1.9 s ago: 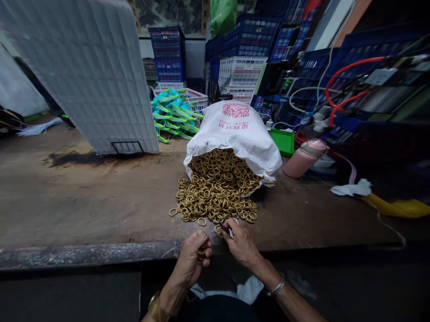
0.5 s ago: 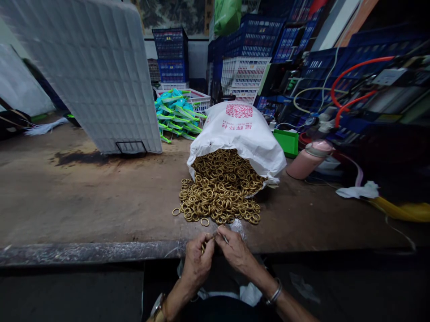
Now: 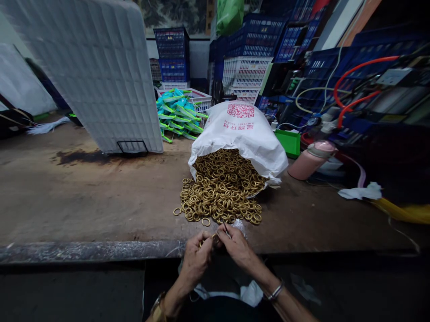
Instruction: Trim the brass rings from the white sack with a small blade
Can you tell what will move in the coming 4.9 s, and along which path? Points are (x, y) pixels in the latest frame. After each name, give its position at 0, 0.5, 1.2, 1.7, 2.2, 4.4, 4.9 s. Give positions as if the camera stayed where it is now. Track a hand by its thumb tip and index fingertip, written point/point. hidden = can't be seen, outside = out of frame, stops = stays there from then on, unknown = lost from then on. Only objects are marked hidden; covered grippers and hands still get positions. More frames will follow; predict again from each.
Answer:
small dark blade: (226, 232) (226, 234) (227, 229) (226, 234) (227, 238) (228, 213) (234, 204)
right hand: (218, 230)/(218, 238) (216, 234)/(218, 240) (217, 229)/(219, 238) (216, 232)/(217, 239) (220, 235)/(218, 239) (230, 216)/(226, 209) (233, 205)/(229, 206)

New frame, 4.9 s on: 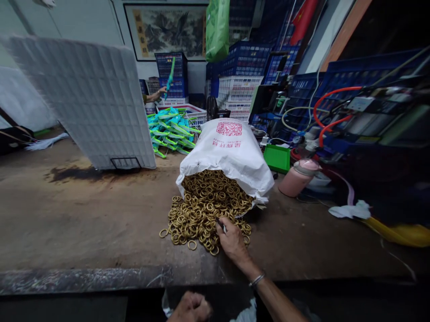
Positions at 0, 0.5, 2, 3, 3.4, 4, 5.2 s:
small dark blade: (221, 224) (239, 235) (213, 251) (155, 235) (165, 251) (208, 266) (190, 253)
brass ring: hidden (220, 244) (204, 258) (140, 283) hidden hidden (170, 317)
brass ring: (163, 233) (163, 233) (163, 233) hidden hidden (196, 275) (181, 285)
left hand: (214, 302)/outside (216, 256)/(220, 240) (202, 256)/(202, 268) (144, 259)/(147, 265) (161, 258)/(164, 264) (196, 281)/(196, 290) (179, 285)/(183, 294)
right hand: (219, 226)/(217, 227) (227, 245)/(226, 241) (223, 260)/(214, 254) (164, 234)/(162, 231) (171, 255)/(165, 252) (197, 268)/(200, 276) (203, 258)/(197, 251)

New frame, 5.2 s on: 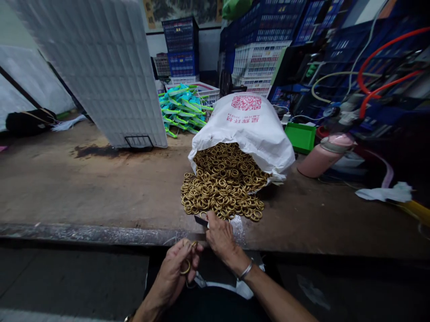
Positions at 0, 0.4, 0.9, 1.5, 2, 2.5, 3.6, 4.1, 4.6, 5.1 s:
small dark blade: (202, 222) (200, 217) (220, 236) (227, 236) (215, 240) (229, 218) (225, 233) (214, 237) (238, 215) (233, 214)
brass ring: (185, 267) (183, 256) hidden hidden hidden hidden hidden hidden hidden hidden
brass ring: (194, 245) (184, 250) hidden hidden hidden hidden hidden hidden hidden hidden
brass ring: hidden hidden (207, 234) (213, 236) (209, 238) (203, 254) hidden hidden hidden hidden
brass ring: hidden hidden (226, 221) (226, 221) (226, 221) (226, 221) (213, 234) (207, 236) hidden hidden
left hand: (192, 244)/(196, 252) (188, 233)/(190, 240) (208, 235)/(206, 247) (209, 233)/(210, 242) (211, 237)/(209, 247) (209, 234)/(212, 238) (212, 234)/(212, 246) (211, 231)/(209, 239) (209, 232)/(211, 243) (209, 230)/(210, 237)
right hand: (213, 227)/(208, 221) (208, 222)/(207, 216) (210, 232)/(211, 238) (219, 231)/(218, 241) (226, 244)/(219, 240) (232, 222)/(234, 219) (215, 229)/(216, 236) (224, 244)/(217, 239) (240, 219)/(238, 214) (236, 217)/(234, 214)

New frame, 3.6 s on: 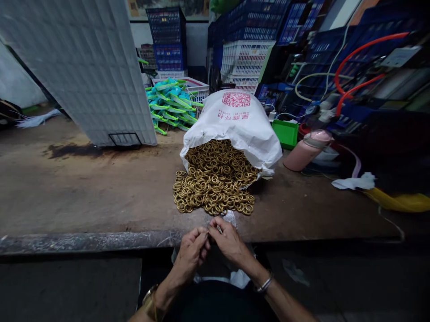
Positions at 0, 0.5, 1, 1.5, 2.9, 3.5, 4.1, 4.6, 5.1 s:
small dark blade: (219, 229) (209, 233) (231, 210) (226, 209) (218, 222) (213, 226) (213, 225) (254, 206) (245, 215)
left hand: (207, 231)/(207, 243) (206, 228)/(204, 237) (204, 230)/(206, 240) (204, 227)/(205, 234) (209, 231)/(208, 243) (203, 228)/(204, 238) (207, 233)/(206, 242) (205, 234)/(206, 233) (209, 233)/(207, 237)
right hand: (209, 226)/(211, 232) (219, 240)/(211, 236) (233, 214)/(231, 209) (229, 212)/(227, 210) (208, 224)/(209, 233) (217, 233)/(209, 228) (224, 234)/(217, 228) (252, 207)/(254, 205) (237, 212)/(236, 214)

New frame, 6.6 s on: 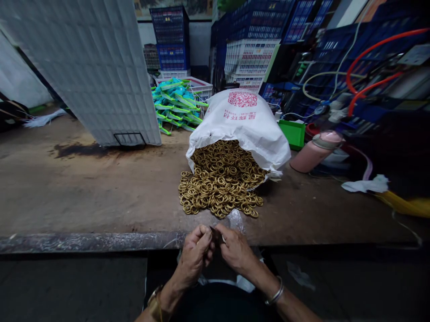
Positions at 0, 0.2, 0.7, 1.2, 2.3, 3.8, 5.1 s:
small dark blade: (216, 233) (216, 235) (215, 235) (251, 218) (227, 229) (223, 219) hidden
left hand: (209, 230)/(208, 239) (210, 231)/(207, 241) (210, 232)/(207, 243) (210, 234)/(214, 246) (209, 227)/(210, 229) (211, 229)/(211, 234) (205, 229)/(205, 236)
right hand: (220, 240)/(214, 240) (223, 244)/(213, 239) (226, 245)/(214, 239) (253, 223)/(247, 218) (217, 225)/(219, 232) (212, 224)/(215, 229) (214, 226)/(212, 231)

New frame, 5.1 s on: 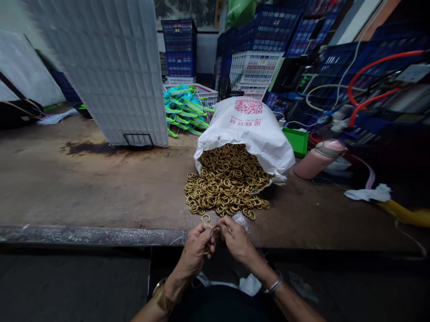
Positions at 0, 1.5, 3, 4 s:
small dark blade: hidden (213, 222) (219, 228) (257, 213)
brass ring: (216, 229) (205, 226) (215, 238) hidden
left hand: (212, 227)/(212, 234) (200, 224)/(201, 224) (214, 239)/(214, 250) (227, 269)/(221, 261)
right hand: (220, 225)/(218, 230) (211, 224)/(210, 223) (231, 236)/(222, 230) (257, 216)/(254, 213)

